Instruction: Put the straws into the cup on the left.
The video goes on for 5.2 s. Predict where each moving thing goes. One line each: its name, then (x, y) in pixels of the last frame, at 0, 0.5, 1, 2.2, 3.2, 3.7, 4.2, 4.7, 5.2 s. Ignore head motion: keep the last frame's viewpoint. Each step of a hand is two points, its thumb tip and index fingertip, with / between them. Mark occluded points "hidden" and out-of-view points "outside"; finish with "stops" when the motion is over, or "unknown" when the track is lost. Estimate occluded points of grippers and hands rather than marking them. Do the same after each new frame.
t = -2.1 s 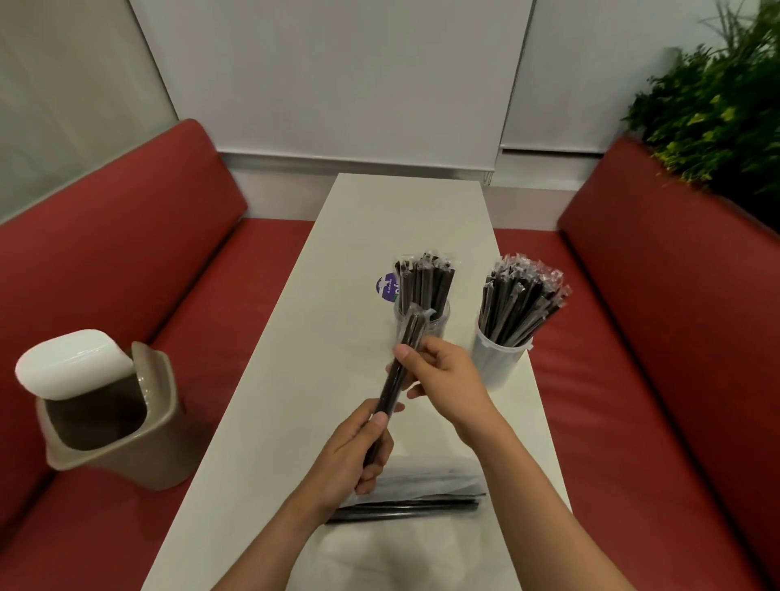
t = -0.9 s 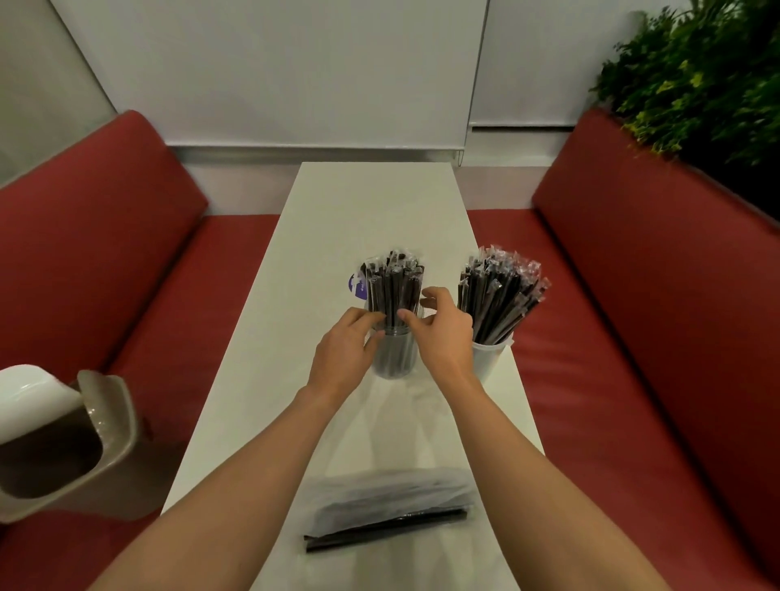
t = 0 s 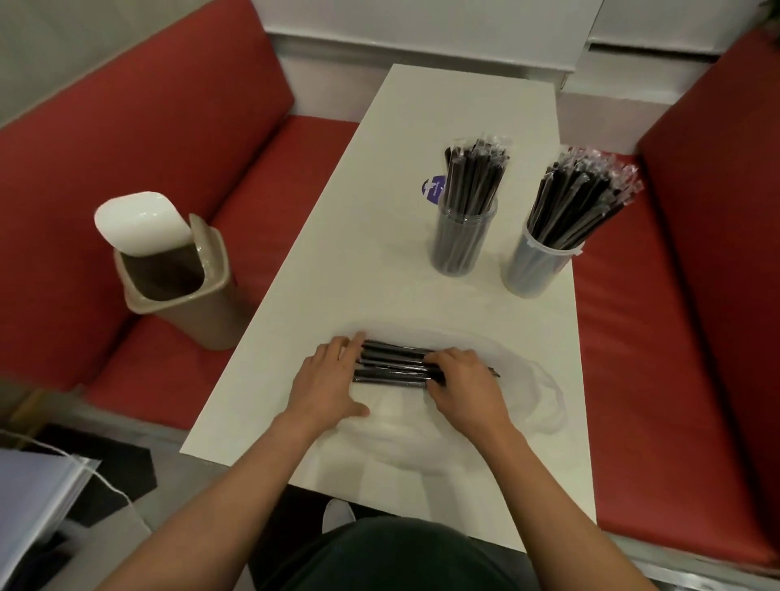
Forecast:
bunch of wrapped black straws: (412, 366) (419, 374) (426, 372) (429, 290) (367, 209) (406, 217) (409, 218) (422, 242) (445, 253)
small bunch of wrapped black straws: hidden hidden hidden hidden (573, 109) (487, 174) hidden hidden hidden
left hand: (373, 411)/(361, 329) (373, 410)/(358, 348) (382, 382)/(352, 334) (422, 310)/(428, 312) (375, 240)/(386, 257) (399, 245)/(409, 260) (404, 246)/(414, 246) (438, 280)/(423, 278) (446, 260)/(420, 302)
right hand: (433, 379)/(427, 358) (412, 389)/(410, 366) (424, 376)/(416, 360) (427, 269)/(432, 275) (555, 96)/(560, 99) (478, 169)/(492, 169) (484, 187)/(499, 181) (426, 213)/(420, 221) (447, 235)/(451, 238)

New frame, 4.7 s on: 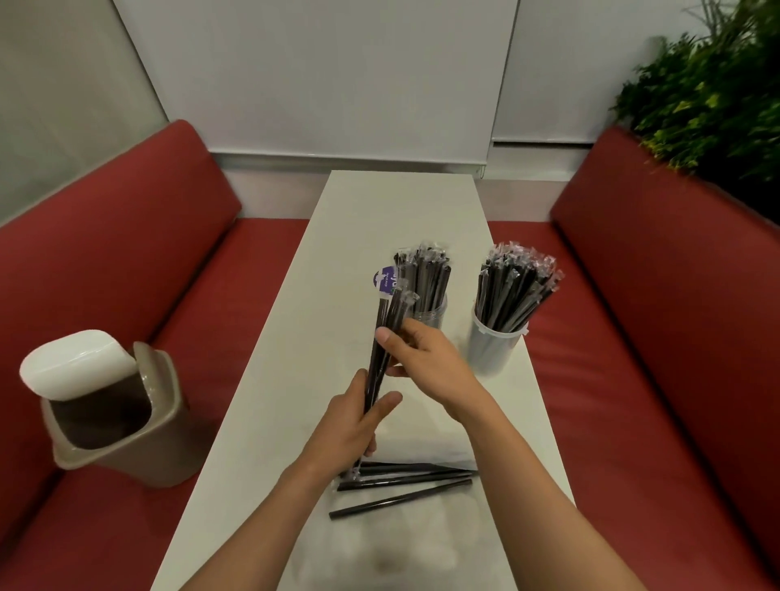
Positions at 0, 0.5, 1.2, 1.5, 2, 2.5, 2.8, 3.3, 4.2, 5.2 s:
bunch of wrapped black straws: (379, 363) (402, 369) (447, 264) (436, 273) hidden hidden hidden hidden hidden hidden
bunch of wrapped black straws: (405, 483) (405, 483) (405, 483) (405, 483) (405, 483) (405, 483) (397, 483) (402, 476) (412, 420) (406, 406)
left hand: (401, 391)/(386, 387) (405, 369)/(386, 413) (415, 324)/(410, 306) (414, 319)/(413, 315) (416, 316)/(411, 313) (401, 352)/(395, 346) (387, 495)/(367, 504) (361, 541)/(331, 444) (404, 431)/(409, 430) (394, 417)/(406, 419)
right hand: (378, 329)/(374, 335) (402, 344)/(406, 344) (452, 244)/(467, 258) (429, 257)/(444, 268) (424, 302)/(440, 297) (447, 363)/(448, 356) (426, 495)/(418, 482) (391, 506)/(382, 453) (403, 378)/(392, 393) (412, 376)/(410, 368)

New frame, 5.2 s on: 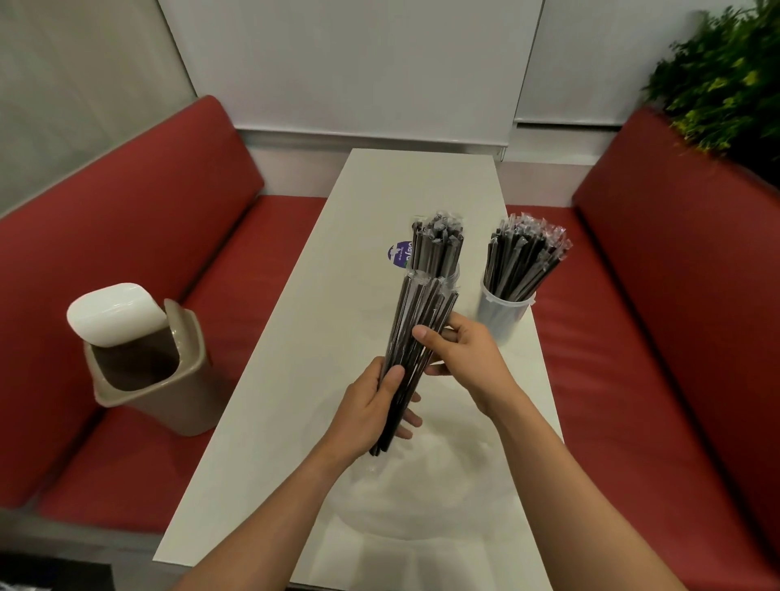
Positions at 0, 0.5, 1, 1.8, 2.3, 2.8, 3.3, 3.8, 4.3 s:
bunch of wrapped black straws: (411, 356) (338, 306) (367, 302) (373, 300) (377, 287) (376, 295) (377, 297) (374, 299) (371, 301)
small bunch of wrapped black straws: hidden (488, 224) (460, 214) (444, 215) (454, 208) (438, 222) (443, 240) hidden hidden
left hand: (399, 365)/(410, 370) (351, 321)/(352, 341) (366, 314)/(380, 321) (372, 310)/(388, 318) (386, 297)/(389, 311) (382, 306)/(389, 317) (383, 307)/(392, 318) (380, 310)/(391, 317) (376, 310)/(387, 317)
right hand: (418, 329)/(417, 323) (490, 213)/(498, 217) (456, 196)/(465, 187) (440, 202)/(439, 195) (448, 193)/(449, 184) (435, 216)/(437, 214) (439, 234)/(447, 239) (430, 239)/(461, 210) (431, 248)/(432, 214)

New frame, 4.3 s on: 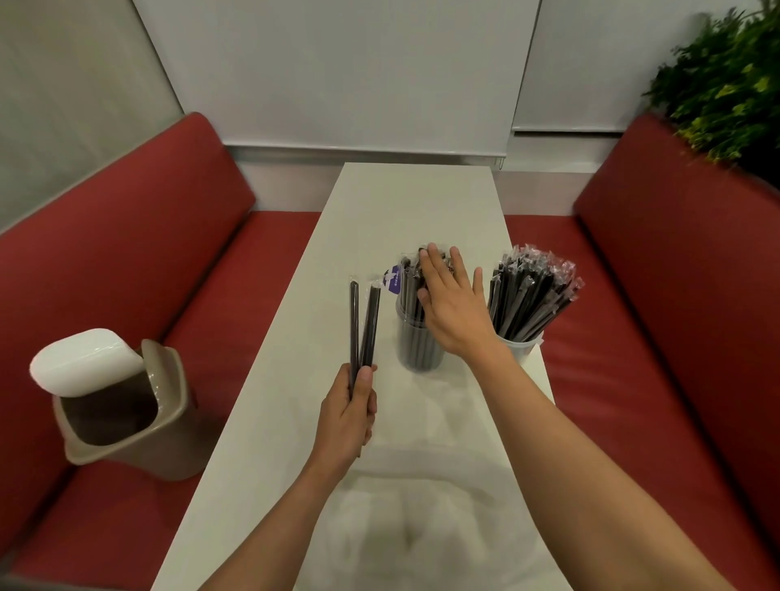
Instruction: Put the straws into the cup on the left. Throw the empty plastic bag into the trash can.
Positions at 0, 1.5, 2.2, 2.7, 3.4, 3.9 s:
bunch of wrapped black straws: (362, 349) (446, 261) hidden hidden hidden hidden
translucent plastic bag: (414, 519) (414, 519) (414, 519) (414, 519) (409, 506) (390, 496)
left hand: (366, 366)/(379, 371) (430, 347)/(415, 303) (428, 345)/(414, 303) (409, 392)/(382, 355) (383, 491)/(374, 482) (385, 452)/(371, 451)
right hand: (427, 288)/(427, 250) (438, 242)/(454, 247) (409, 306)/(412, 267) (433, 405)/(444, 372) (426, 546)/(429, 493) (386, 458)/(394, 449)

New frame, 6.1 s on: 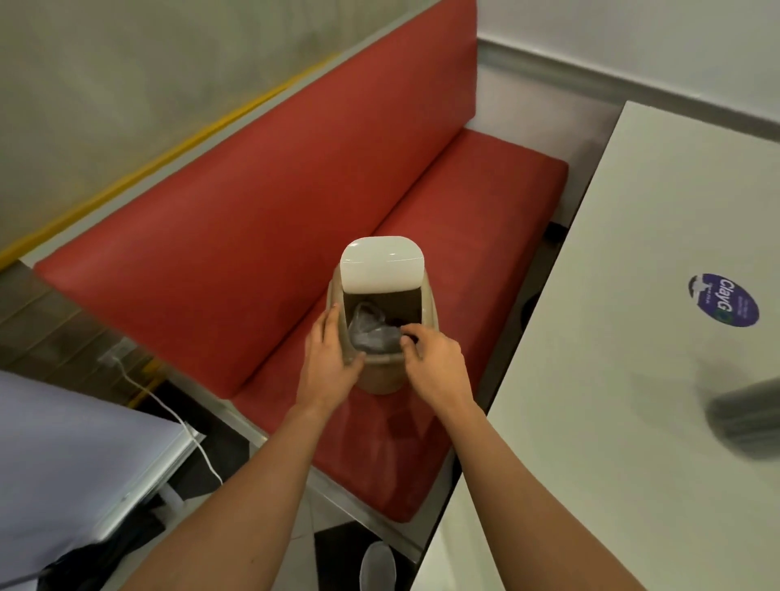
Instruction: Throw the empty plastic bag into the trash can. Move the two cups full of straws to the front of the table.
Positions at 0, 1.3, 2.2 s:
clear plastic cup of straws: (746, 420) (746, 420) (712, 336)
left hand: (365, 356)/(335, 308) outside outside/(763, 290)
right hand: (406, 338)/(402, 326) outside outside

